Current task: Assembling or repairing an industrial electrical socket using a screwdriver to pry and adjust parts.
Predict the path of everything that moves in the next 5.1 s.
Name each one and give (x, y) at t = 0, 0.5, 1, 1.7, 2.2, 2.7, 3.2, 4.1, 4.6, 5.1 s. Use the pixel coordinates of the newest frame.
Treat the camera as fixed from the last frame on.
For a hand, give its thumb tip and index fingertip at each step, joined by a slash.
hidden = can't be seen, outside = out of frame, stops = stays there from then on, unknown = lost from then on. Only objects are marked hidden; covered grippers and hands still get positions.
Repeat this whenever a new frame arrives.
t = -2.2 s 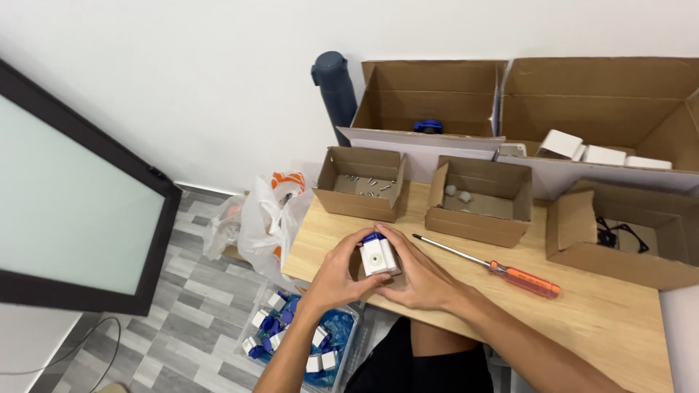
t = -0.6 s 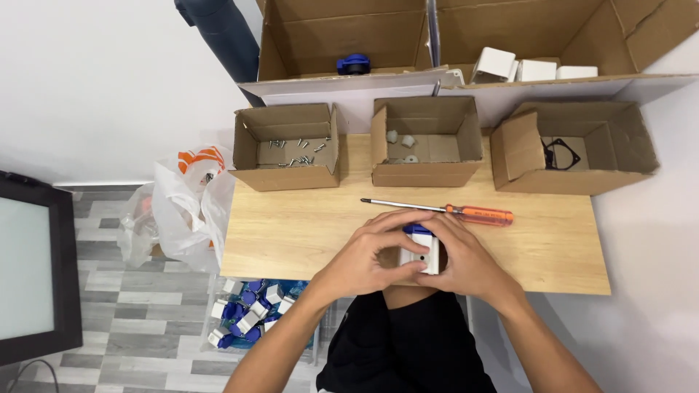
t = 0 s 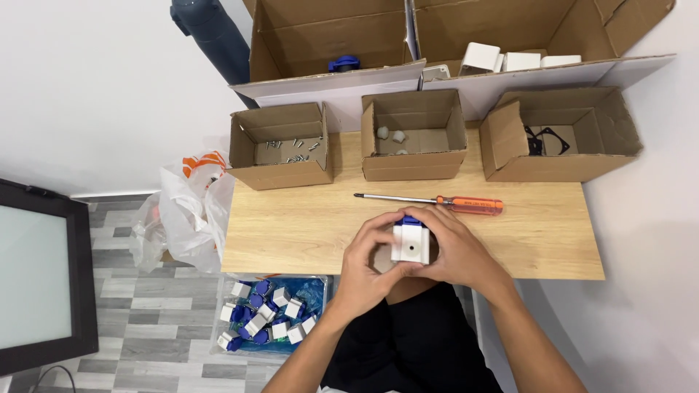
white and blue industrial socket: (410, 240) (410, 239) (415, 234) (417, 238) (408, 236) (412, 232) (415, 232) (417, 243) (403, 244) (401, 211)
white plastic cable gland: (412, 248) (413, 247) hidden hidden (403, 129) hidden hidden hidden hidden hidden
left hand: (419, 263)/(399, 246) (414, 260)/(414, 234) (407, 257)/(426, 241) (415, 239)/(415, 229) (405, 131)/(411, 118) (358, 232)/(357, 227) (365, 224)/(359, 222) (419, 312)/(411, 304) (443, 366)/(434, 343) (424, 335)/(415, 291)
right hand: (402, 272)/(402, 209) (403, 268)/(401, 209) (403, 265)/(399, 207) (400, 263)/(405, 208) (398, 266)/(403, 208) (405, 263)/(409, 204) (408, 264)/(411, 200) (408, 273)/(414, 214) (416, 255)/(407, 231) (395, 233)/(402, 183)

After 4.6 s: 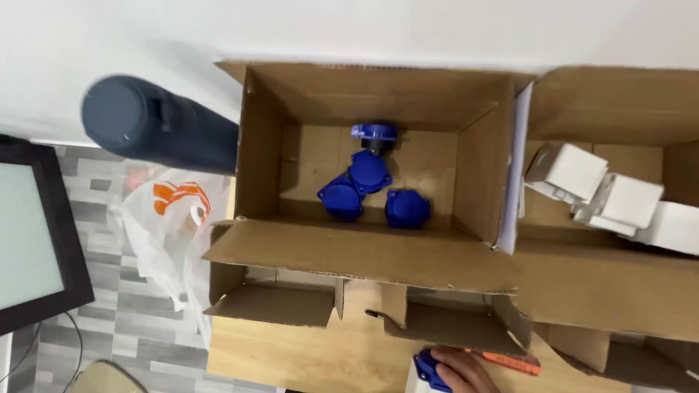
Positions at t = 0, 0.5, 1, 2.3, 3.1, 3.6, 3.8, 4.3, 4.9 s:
white and blue industrial socket: (427, 374) (432, 331) (433, 347) (426, 366) (429, 378) (381, 362) (359, 358) (381, 350) (387, 353)
orange-handled screwdriver: (461, 344) (461, 344) (461, 344) (461, 344) (461, 344) (463, 317) (470, 332) (512, 373) (494, 388)
left hand: outside/(421, 381) outside/(416, 349) outside outside/(417, 342) outside/(422, 347) (380, 385)/(381, 341) (358, 373)/(375, 338) (386, 368)/(394, 341) (413, 374)/(394, 347)
right hand: outside/(434, 358) (419, 351)/(439, 299) (416, 372)/(439, 314) (433, 386)/(448, 361) (467, 373)/(480, 364) (487, 346)/(497, 334) (490, 363)/(498, 348) outside/(554, 388) outside

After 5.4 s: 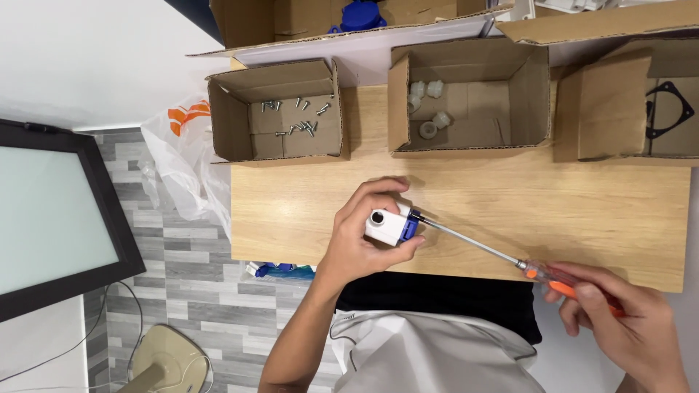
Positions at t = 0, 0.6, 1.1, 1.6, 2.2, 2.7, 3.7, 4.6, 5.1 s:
orange-handled screwdriver: (520, 264) (523, 257) (525, 253) (518, 254) (523, 256) (530, 253) (532, 242) (530, 246) (538, 247)
right hand: (578, 282)/(557, 267) (554, 289)/(566, 272) (570, 276)/(575, 255) (588, 268)/(563, 257) (581, 288)/(582, 262) (581, 279)/(583, 257) (581, 276)/(590, 250) (585, 270)/(579, 242) (589, 286)/(606, 290)

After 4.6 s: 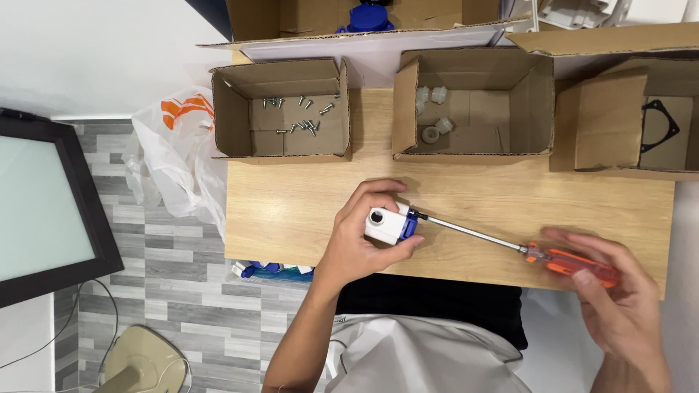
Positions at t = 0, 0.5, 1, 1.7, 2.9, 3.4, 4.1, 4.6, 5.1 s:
white and blue industrial socket: (391, 224) (391, 224) (390, 226) (390, 226) (378, 235) (378, 235) (394, 231) (391, 216) (397, 212)
orange-handled screwdriver: (522, 249) (529, 251) (525, 257) (526, 253) (514, 256) (549, 233) (570, 226) (561, 243) (537, 240)
small metal screw: (415, 214) (417, 214) (418, 215) (417, 214) (383, 251) hidden hidden hidden hidden
left hand: (422, 239)/(397, 213) (421, 240)/(398, 213) (420, 242)/(396, 215) (421, 242)/(397, 215) (367, 256)/(379, 244) (320, 184)/(333, 181) (415, 265)/(428, 203) (413, 223)/(405, 189) (406, 199)/(409, 185)
right hand: (573, 274)/(568, 246) (576, 289)/(593, 292) (582, 267)/(567, 268) (582, 265)/(570, 261) (567, 280)/(571, 258) (596, 267)/(603, 244) (624, 254)/(619, 237) (621, 267)/(618, 248) (599, 264)/(595, 249)

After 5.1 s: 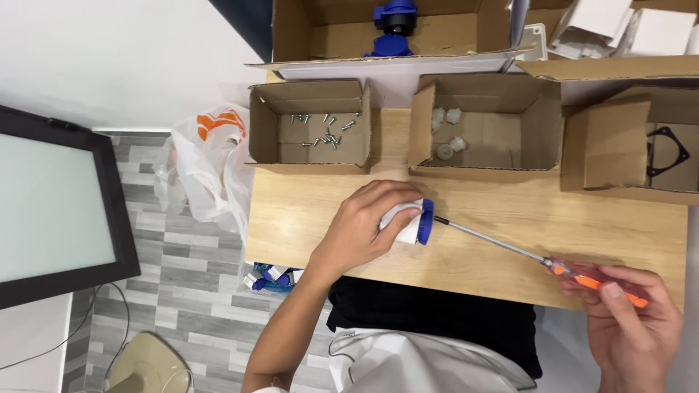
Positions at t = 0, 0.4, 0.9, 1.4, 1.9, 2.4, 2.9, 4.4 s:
orange-handled screwdriver: (546, 262) (539, 259) (536, 259) (536, 257) (531, 260) (534, 259) stops
left hand: (417, 211)/(421, 199) (436, 252)/(427, 202) (433, 248)/(428, 204) (432, 248)/(429, 208) (431, 248)/(427, 211) stops
right hand: (608, 288)/(604, 273) (601, 284)/(600, 271) (601, 282)/(600, 268) (602, 281)/(600, 266) (600, 273)/(579, 267) (574, 292)/(583, 281) (588, 275)/(580, 265) (592, 266)/(586, 263)

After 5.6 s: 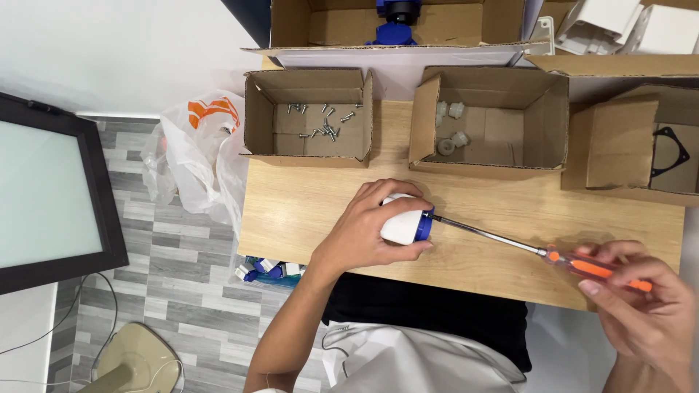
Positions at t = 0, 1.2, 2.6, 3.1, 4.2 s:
white and blue industrial socket: (406, 221) (407, 219) (403, 252) (403, 252) (409, 229)
orange-handled screwdriver: (541, 252) (543, 249) (539, 257) (534, 265) (523, 280)
small metal screw: (428, 214) (430, 211) (450, 192) (354, 173) hidden
left hand: (432, 246)/(430, 208) (431, 244)/(431, 207) (436, 270)/(436, 207) (367, 173)/(373, 164) (433, 257)/(430, 221)
right hand: (589, 292)/(609, 279) (606, 261)/(593, 257) (576, 291)/(583, 271) (571, 301)/(576, 281) (575, 315)/(581, 299)

